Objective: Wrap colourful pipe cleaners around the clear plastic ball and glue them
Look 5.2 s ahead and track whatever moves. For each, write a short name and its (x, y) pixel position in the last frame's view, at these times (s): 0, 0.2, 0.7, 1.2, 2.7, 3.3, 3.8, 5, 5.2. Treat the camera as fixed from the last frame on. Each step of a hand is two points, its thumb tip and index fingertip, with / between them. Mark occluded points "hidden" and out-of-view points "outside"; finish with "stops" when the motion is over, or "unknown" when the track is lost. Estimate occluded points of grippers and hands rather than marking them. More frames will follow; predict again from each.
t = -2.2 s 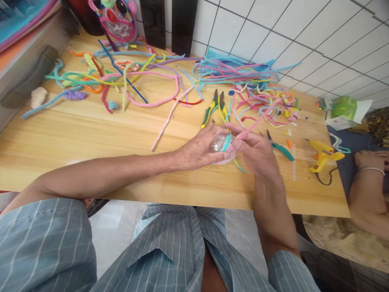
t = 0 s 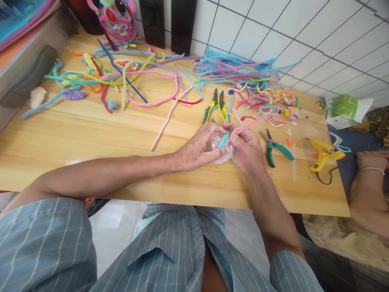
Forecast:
long pink pipe cleaner: (250, 125) (249, 125) (248, 127) (243, 124) (242, 120) (249, 119) (256, 124) (264, 120) (259, 120)
left hand: (223, 151)/(225, 136) (225, 153)/(226, 139) (223, 150)/(223, 137) (227, 147)/(227, 134) (226, 153)/(229, 125) (227, 150)/(232, 126) (223, 147)/(226, 123) unknown
right hand: (229, 134)/(230, 136) (229, 136)/(230, 137) (226, 138)/(228, 137) (226, 139)/(226, 133) (224, 143)/(226, 123) (228, 141)/(229, 132) (230, 141)/(231, 137) (225, 146)/(227, 135) (225, 146)/(230, 136)

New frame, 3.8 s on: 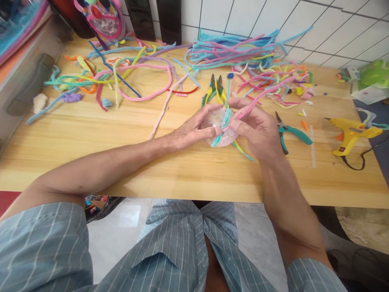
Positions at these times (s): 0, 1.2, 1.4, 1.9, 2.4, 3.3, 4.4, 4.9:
long pink pipe cleaner: (257, 99) (266, 92) (259, 93) (257, 87) (251, 93) (252, 100) (248, 94) (244, 94)
right hand: (228, 123)/(230, 120) (223, 129)/(225, 119) (223, 130)/(228, 119) (221, 133)/(228, 120) (222, 130)/(227, 119) (224, 125)/(225, 116) (220, 130)/(224, 111) (221, 133)/(223, 112)

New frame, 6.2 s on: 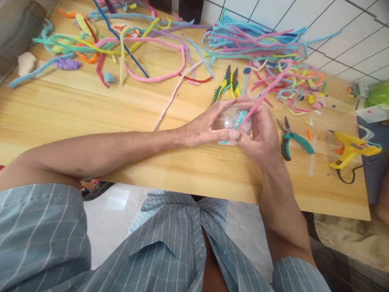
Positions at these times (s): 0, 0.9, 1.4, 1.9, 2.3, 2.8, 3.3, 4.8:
long pink pipe cleaner: (266, 91) (283, 100) (301, 101) (267, 107) (269, 109) (263, 102) (259, 110) (246, 114)
left hand: (239, 139)/(255, 106) (232, 148)/(242, 109) (236, 145)/(244, 110) (239, 143)/(249, 111) (241, 147)/(251, 118) (242, 146)/(249, 118) (237, 142)/(245, 111) (234, 148)/(244, 103)
right hand: (225, 138)/(237, 110) (241, 121)/(242, 123) (244, 128)/(238, 131) (241, 123)/(242, 127) (243, 120)/(249, 124) (244, 118)/(246, 115) (259, 110)/(265, 95) (222, 149)/(250, 107)

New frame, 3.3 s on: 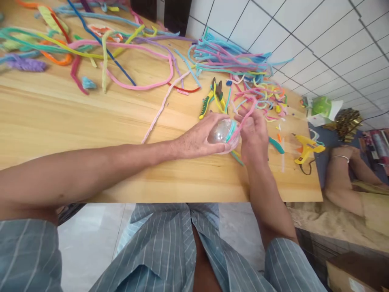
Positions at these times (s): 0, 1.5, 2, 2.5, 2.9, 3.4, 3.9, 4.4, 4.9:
clear plastic ball with teal bands: (224, 135) (225, 134) (228, 137) (230, 138) (231, 140) (229, 140) (228, 142) (227, 148) (229, 153)
long pink pipe cleaner: (244, 120) (235, 124) (239, 120) (244, 121) (245, 121) (242, 124) (241, 126) (235, 136) (236, 140)
left hand: (228, 149)/(232, 120) (225, 154)/(234, 115) (225, 164)/(238, 119) (225, 165)/(240, 120) (225, 164)/(241, 121) (225, 161)/(241, 122) (224, 162)/(240, 125) (221, 167)/(242, 135) (220, 172)/(245, 140)
right hand: (246, 121)/(248, 107) (215, 156)/(239, 120) (218, 163)/(236, 133) (217, 165)/(248, 128) (233, 156)/(248, 124) (231, 147)/(239, 126) (237, 140)/(238, 129) (234, 133)/(230, 131) (237, 137)/(229, 137)

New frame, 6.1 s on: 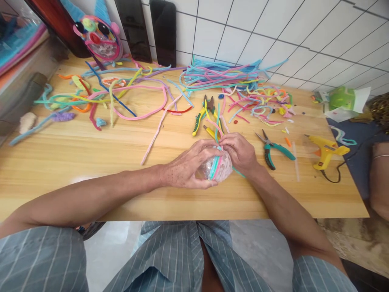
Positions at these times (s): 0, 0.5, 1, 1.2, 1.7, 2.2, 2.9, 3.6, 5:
right hand: (222, 147)/(217, 147) (220, 147)/(215, 147) (225, 141)/(218, 140) (238, 144)/(232, 137) (219, 176)/(213, 170) (213, 180)/(216, 160) (211, 178)/(217, 159) (212, 178)/(211, 175) (213, 180)/(218, 160)

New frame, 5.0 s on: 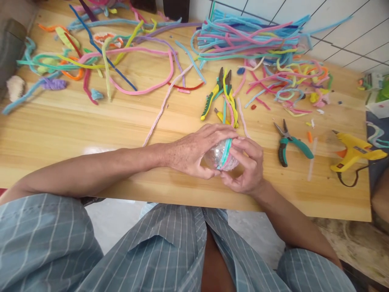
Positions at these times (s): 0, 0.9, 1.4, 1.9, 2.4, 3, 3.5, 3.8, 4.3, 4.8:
clear plastic ball with teal bands: (224, 153) (226, 157) (226, 162) (227, 168) (225, 166) (218, 153) (219, 156) (220, 156) (221, 154) (221, 151)
long pink pipe cleaner: (234, 145) (235, 151) (236, 155) (235, 161) (233, 159) (225, 147) (226, 150) (226, 150) (228, 148) (228, 143)
left hand: (217, 175)/(243, 140) (220, 174)/(242, 143) (221, 177)/(243, 149) (219, 199)/(245, 152) (223, 190)/(243, 152) (219, 176)/(237, 138) (221, 177)/(238, 142) (223, 177)/(237, 143) (221, 170)/(237, 145) (222, 169)/(234, 133)
right hand: (217, 172)/(227, 154) (222, 173)/(233, 153) (224, 172)/(237, 145) (218, 184)/(239, 153) (216, 182)/(240, 155) (213, 169)/(223, 153) (213, 172)/(219, 156) (213, 182)/(228, 150) (217, 164)/(231, 142) (216, 160)/(230, 137)

